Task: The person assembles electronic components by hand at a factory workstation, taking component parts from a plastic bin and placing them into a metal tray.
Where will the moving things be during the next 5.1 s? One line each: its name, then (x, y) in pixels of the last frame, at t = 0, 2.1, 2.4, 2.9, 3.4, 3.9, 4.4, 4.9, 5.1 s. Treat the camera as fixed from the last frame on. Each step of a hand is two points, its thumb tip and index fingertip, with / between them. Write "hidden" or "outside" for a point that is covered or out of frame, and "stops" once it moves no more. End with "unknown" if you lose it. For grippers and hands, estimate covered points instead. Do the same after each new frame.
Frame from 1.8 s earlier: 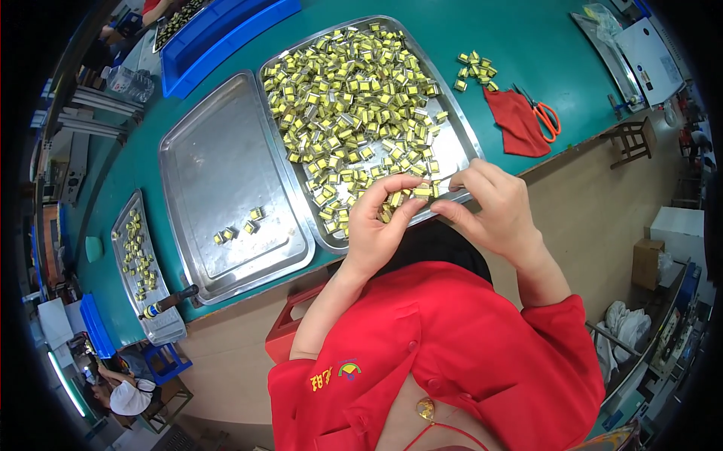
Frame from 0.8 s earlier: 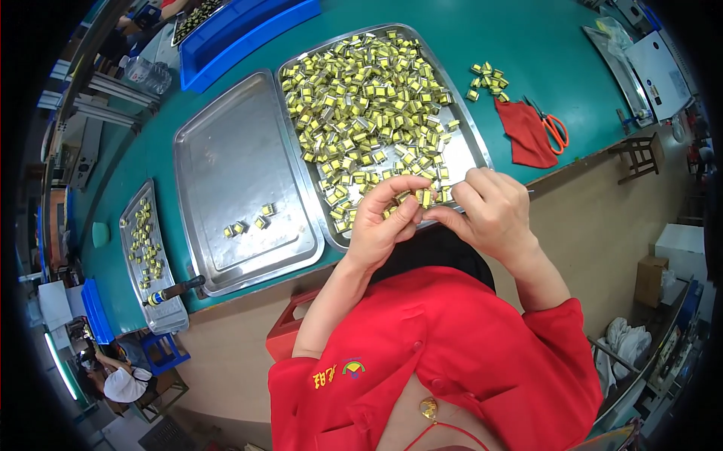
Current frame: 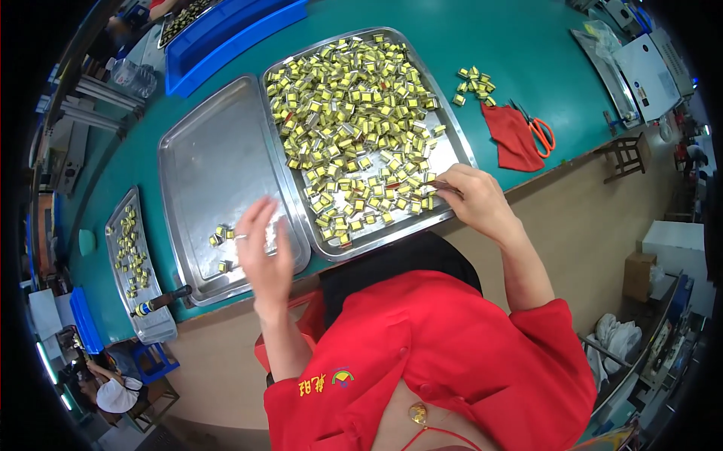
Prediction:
small yellow transformer component: hidden (420, 206) (420, 207) (420, 205) (415, 204) (418, 204) (419, 201) (404, 203) (404, 202)
slim metal blade tool: (443, 186) (462, 208) (463, 209) (460, 203) (457, 202) (458, 202) (459, 199) (486, 138) (477, 135)
left hand: (277, 220)/(273, 203) (406, 208)/(420, 189) (410, 209)/(421, 190) (409, 209)/(418, 189) (402, 205)/(414, 189) (398, 204)/(416, 198) (401, 204)/(418, 197) (398, 210)/(400, 186) (399, 208)/(403, 186)
right hand: (444, 192)/(442, 183) (430, 217)/(431, 191) (430, 218)/(430, 197) (430, 214)/(430, 194) (425, 215)/(427, 196) (427, 212)/(429, 198) (424, 214)/(429, 199) (478, 146)/(478, 137) (477, 138)/(483, 132)

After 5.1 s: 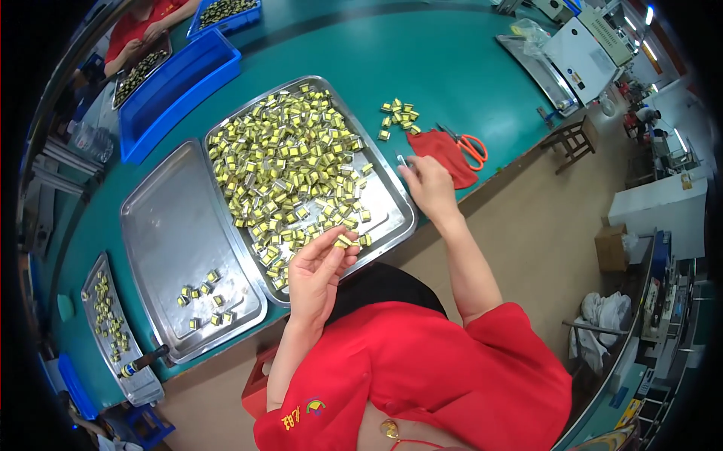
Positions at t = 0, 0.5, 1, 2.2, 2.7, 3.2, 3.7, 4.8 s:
small yellow transformer component: (343, 241) (345, 244) (345, 244) (345, 248) (343, 256) (345, 259) (349, 267) (350, 276)
black-handled needle-nose pliers: (451, 134) (451, 134) (475, 134) (471, 121) (366, 248) (366, 249) (364, 258) (367, 264)
left hand: (339, 248)/(340, 227) (343, 249)/(343, 230) (343, 252)/(342, 232) (347, 260)/(336, 234) (345, 267)/(340, 241) (347, 269)/(342, 244) (354, 280)/(349, 250) (355, 285)/(354, 263)
right hand: (409, 166)/(413, 159) (475, 145)/(472, 138) (482, 137)/(479, 130) (471, 137)/(479, 123) (408, 236)/(388, 223) (401, 241)/(386, 226) (398, 239)/(391, 230) (407, 248)/(398, 241)

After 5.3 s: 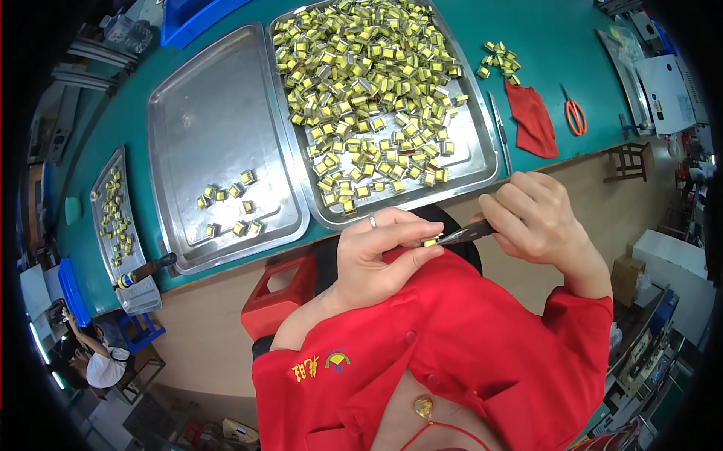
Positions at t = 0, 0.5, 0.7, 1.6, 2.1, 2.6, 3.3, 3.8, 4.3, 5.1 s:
small yellow transformer component: (430, 241) (432, 221) (434, 213) (437, 221) (410, 225) (410, 259) (416, 237) hidden hidden (329, 204)
black-handled needle-nose pliers: (470, 232) (473, 211) (474, 203) (468, 207) (453, 216) (451, 251) (455, 227) (440, 210) (430, 344) (392, 176)
left hand: (433, 253)/(436, 229) (434, 240)/(438, 206) (437, 234)/(439, 194) (439, 233)/(439, 201) (414, 242)/(421, 208) (414, 271)/(418, 243) (419, 253)/(421, 222) (414, 240)/(390, 226) (365, 347)/(342, 334) (347, 245)/(328, 185)
right hand: (487, 214)/(493, 201) (482, 214)/(483, 200) (467, 221)/(476, 208) (451, 228)/(453, 219) (474, 208)/(470, 198) (477, 229)/(487, 224) (478, 215)/(489, 209) (470, 192)/(480, 196) (502, 314)/(482, 306) (430, 170)/(433, 160)

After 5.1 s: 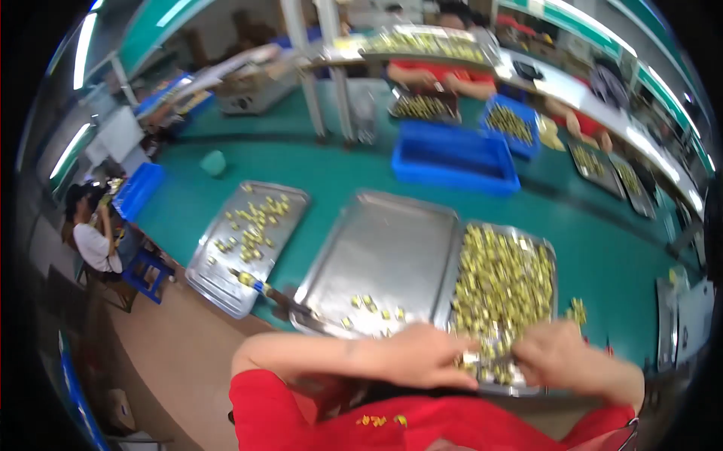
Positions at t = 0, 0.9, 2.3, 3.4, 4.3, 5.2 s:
small yellow transformer component: (469, 359) (509, 352) (505, 330) (525, 314) (530, 321) (531, 342)
black-handled needle-nose pliers: (504, 360) (524, 354) (557, 349) (588, 348) (610, 344) (553, 352)
left hand: (467, 382)/(471, 349) (497, 363)/(515, 343) (502, 346)/(512, 323) (528, 325)/(524, 306) (526, 331)/(533, 312) (528, 350)/(540, 336)
right hand: (522, 364)/(528, 359) (507, 366)/(510, 361) (544, 353)/(544, 356) (585, 344)/(590, 347) (603, 346)/(601, 337) (567, 352)/(572, 341)

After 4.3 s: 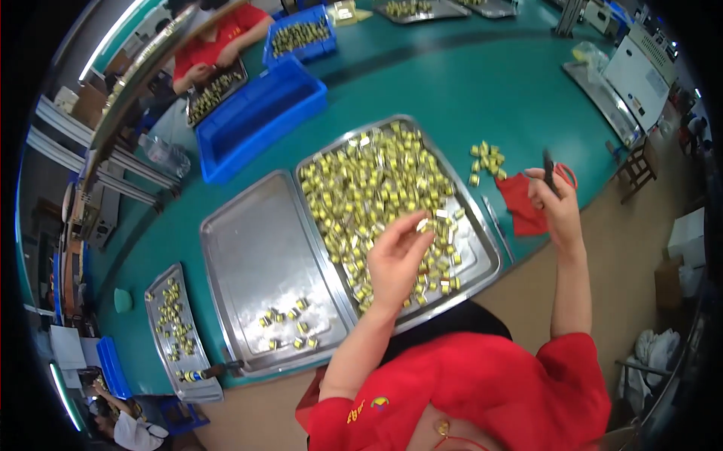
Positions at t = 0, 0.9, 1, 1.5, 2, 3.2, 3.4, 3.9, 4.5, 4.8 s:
small yellow transformer component: (425, 224) (442, 246) (443, 246) (443, 247) (443, 247) (449, 317) (447, 322) (427, 343) (421, 338) (424, 336)
black-handled needle-nose pliers: (550, 174) (477, 237) (479, 237) (480, 238) (483, 239) (481, 301) (479, 305) (461, 320) (454, 312) (457, 309)
left hand: (428, 237)/(420, 212) (445, 256)/(448, 232) (445, 256)/(449, 233) (446, 256)/(449, 235) (446, 257)/(447, 237) (458, 326)/(455, 318) (459, 336)/(452, 334) (434, 354)/(426, 337) (424, 347)/(413, 332) (426, 344)/(415, 328)
right hand: (542, 181)/(533, 173) (497, 224)/(491, 212) (497, 224)/(491, 211) (499, 226)/(494, 215) (496, 228)/(497, 217) (507, 272)/(500, 264) (504, 280)/(497, 269) (481, 290)/(478, 275) (473, 287)/(467, 272) (479, 284)/(470, 271)

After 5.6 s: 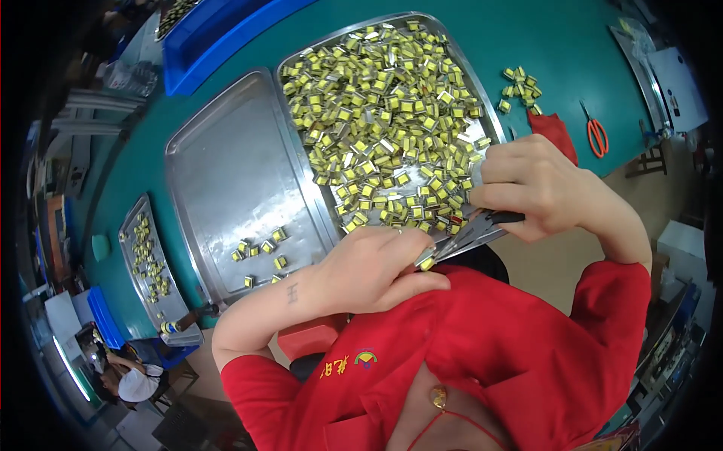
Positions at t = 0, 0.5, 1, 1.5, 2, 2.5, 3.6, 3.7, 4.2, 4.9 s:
small yellow transformer component: (427, 262) (444, 253) (422, 237) (413, 228) (417, 226) (408, 237) (422, 255) (422, 256) (425, 291) (433, 317)
black-handled needle-nose pliers: (479, 229) (490, 219) (509, 188) (501, 201) (500, 205) (482, 230) (474, 243) (474, 244) (465, 276) (468, 299)
left hand: (438, 285)/(422, 257) (447, 268)/(456, 228) (427, 253)/(436, 218) (422, 241)/(422, 208) (424, 239)/(425, 207) (415, 249)/(411, 220) (423, 261)/(426, 245) (423, 263)/(425, 243) (431, 295)/(430, 271) (424, 311)/(429, 298)
right hand: (500, 217)/(487, 199) (496, 231)/(486, 219) (498, 204)/(498, 196) (486, 213)/(489, 209) (487, 218)/(488, 214) (498, 231)/(497, 219) (503, 237)/(499, 227) (503, 238)/(499, 228) (495, 259)/(498, 254) (500, 275)/(502, 271)

